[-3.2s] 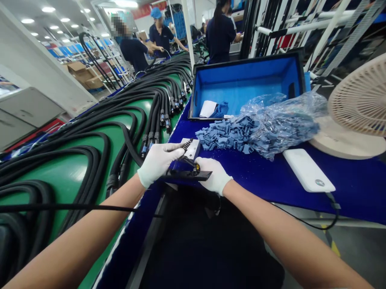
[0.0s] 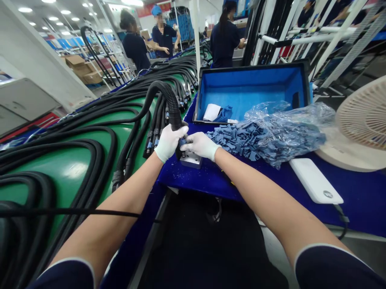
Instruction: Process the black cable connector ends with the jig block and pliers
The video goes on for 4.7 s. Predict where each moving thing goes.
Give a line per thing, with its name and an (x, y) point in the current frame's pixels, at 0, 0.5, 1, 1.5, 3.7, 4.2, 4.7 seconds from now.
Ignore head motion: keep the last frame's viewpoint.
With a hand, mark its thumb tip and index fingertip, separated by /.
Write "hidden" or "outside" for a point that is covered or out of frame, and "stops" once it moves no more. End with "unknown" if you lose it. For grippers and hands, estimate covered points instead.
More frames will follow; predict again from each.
yellow-handled pliers: (227, 172) (227, 172) (227, 172) (227, 172) (204, 169) (212, 165) (230, 171)
black hose with connector: (171, 101) (90, 151) (108, 179) (108, 179) hidden hidden hidden
black hose with connector: hidden hidden (29, 275) (100, 155) (134, 168) (137, 163) (142, 170)
small blue plastic clip: (183, 142) (97, 188) (100, 233) (100, 233) hidden hidden hidden
left hand: (187, 129)/(187, 127) (106, 164)/(104, 162) (55, 239)/(55, 233) unknown
right hand: (182, 146)/(188, 151) (184, 151)/(186, 151) (173, 161)/(172, 160) (151, 203)/(147, 197) (212, 186)/(204, 178) (223, 181)/(215, 170) (217, 188)/(216, 164)

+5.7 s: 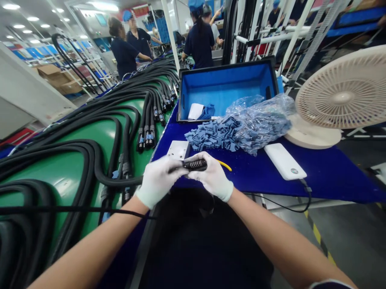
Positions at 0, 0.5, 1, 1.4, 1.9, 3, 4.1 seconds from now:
black hose with connector: (119, 182) (129, 161) (134, 126) (136, 104) (140, 104) (80, 189) hidden
black hose with connector: hidden hidden hidden hidden hidden outside (103, 170)
small blue plastic clip: hidden hidden (228, 147) (215, 151) (166, 143) (84, 242) hidden
left hand: (184, 174)/(183, 164) (156, 161)/(161, 159) unknown
right hand: (190, 177)/(190, 162) (187, 192)/(188, 176) (229, 151)/(230, 148) (210, 154)/(209, 149) (165, 146)/(171, 149) (165, 155)/(165, 156) (171, 192)/(159, 189)

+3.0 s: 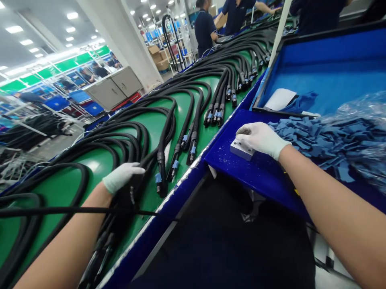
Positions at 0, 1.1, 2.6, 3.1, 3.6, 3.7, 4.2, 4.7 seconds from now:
yellow-handled pliers: (296, 190) (296, 190) hidden (263, 159) (263, 161) (273, 156) hidden hidden
black hose with connector: (127, 191) (188, 133) (196, 129) (197, 127) (199, 128) (202, 125) (199, 138) (193, 144)
left hand: (147, 171)/(144, 169) (204, 150)/(204, 139) (251, 149)/(256, 144) (274, 137)/(273, 132) (274, 135)/(272, 130) (273, 133)/(271, 127) (274, 168)/(286, 165) (268, 171)/(277, 134)
right hand: (238, 138)/(236, 138) (240, 181)/(228, 170) unknown

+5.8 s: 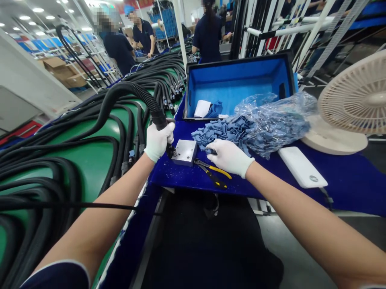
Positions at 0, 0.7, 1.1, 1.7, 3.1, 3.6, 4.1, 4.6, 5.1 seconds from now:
yellow-handled pliers: (211, 171) (211, 171) (211, 171) (211, 171) (209, 163) (189, 165) (194, 167) (197, 165) (217, 169)
black hose with connector: (145, 96) (150, 96) (97, 141) (107, 184) hidden hidden hidden hidden hidden
black hose with connector: hidden hidden hidden (33, 266) (115, 173) (116, 171) (120, 166) (124, 165) (130, 167)
small blue plastic clip: (210, 150) (172, 141) (108, 174) (108, 211) hidden hidden hidden hidden hidden
left hand: (175, 124)/(174, 123) (174, 126)/(173, 124) (113, 155)/(111, 159) (57, 267)/(55, 262) (174, 162)/(175, 157) (178, 162)/(181, 156) (187, 149)/(189, 144) (186, 147)/(188, 142) (196, 172)/(204, 163)
right hand: (209, 155)/(208, 152) (170, 147)/(178, 148) (171, 150)/(175, 151) (174, 153)/(175, 152) (215, 172)/(210, 170) (197, 182)/(183, 179) (199, 178)/(195, 162) (208, 176)/(202, 168) (202, 182)/(201, 166)

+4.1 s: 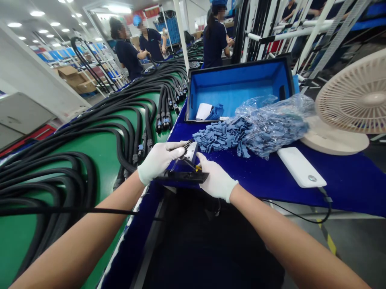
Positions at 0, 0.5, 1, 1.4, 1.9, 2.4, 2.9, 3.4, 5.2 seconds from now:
yellow-handled pliers: (194, 166) (197, 164) (216, 169) stops
black hose with connector: (125, 163) (128, 162) (134, 163) (129, 180) (144, 158) (132, 113) (150, 99) (157, 99) hidden
small blue plastic clip: hidden hidden hidden hidden hidden (243, 151) (234, 154) (175, 141) hidden
left hand: (186, 148)/(189, 144) (185, 146)/(188, 142) (193, 169)/(201, 161) (195, 176)/(205, 172) (191, 175)/(188, 176) (164, 136)/(162, 135) (175, 125)/(174, 124) (177, 128)/(175, 125) (126, 178)/(115, 165)
right hand: (198, 176)/(194, 161) (206, 174)/(201, 167) (199, 179)/(199, 165) (200, 187)/(194, 158) (201, 175)/(201, 160) (246, 154)/(248, 152) (226, 157)/(232, 157) (177, 146)/(180, 149) (158, 208)/(149, 192)

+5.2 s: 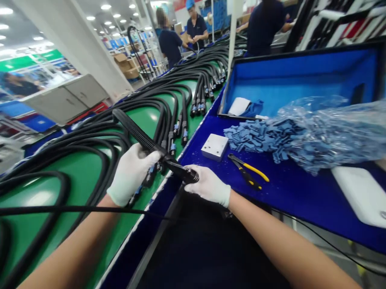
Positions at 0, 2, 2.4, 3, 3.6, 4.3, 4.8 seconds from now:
yellow-handled pliers: (246, 171) hidden hidden (222, 163) (242, 160) (276, 174) (276, 174)
black hose with connector: (139, 135) (161, 138) (160, 138) (166, 136) (171, 135) (168, 155) (187, 137)
left hand: (164, 156)/(156, 142) (210, 151)/(212, 148) (210, 153)/(211, 150) (218, 146)/(219, 140) (225, 142)/(223, 133) (227, 171)/(235, 170) (220, 164)/(221, 163)

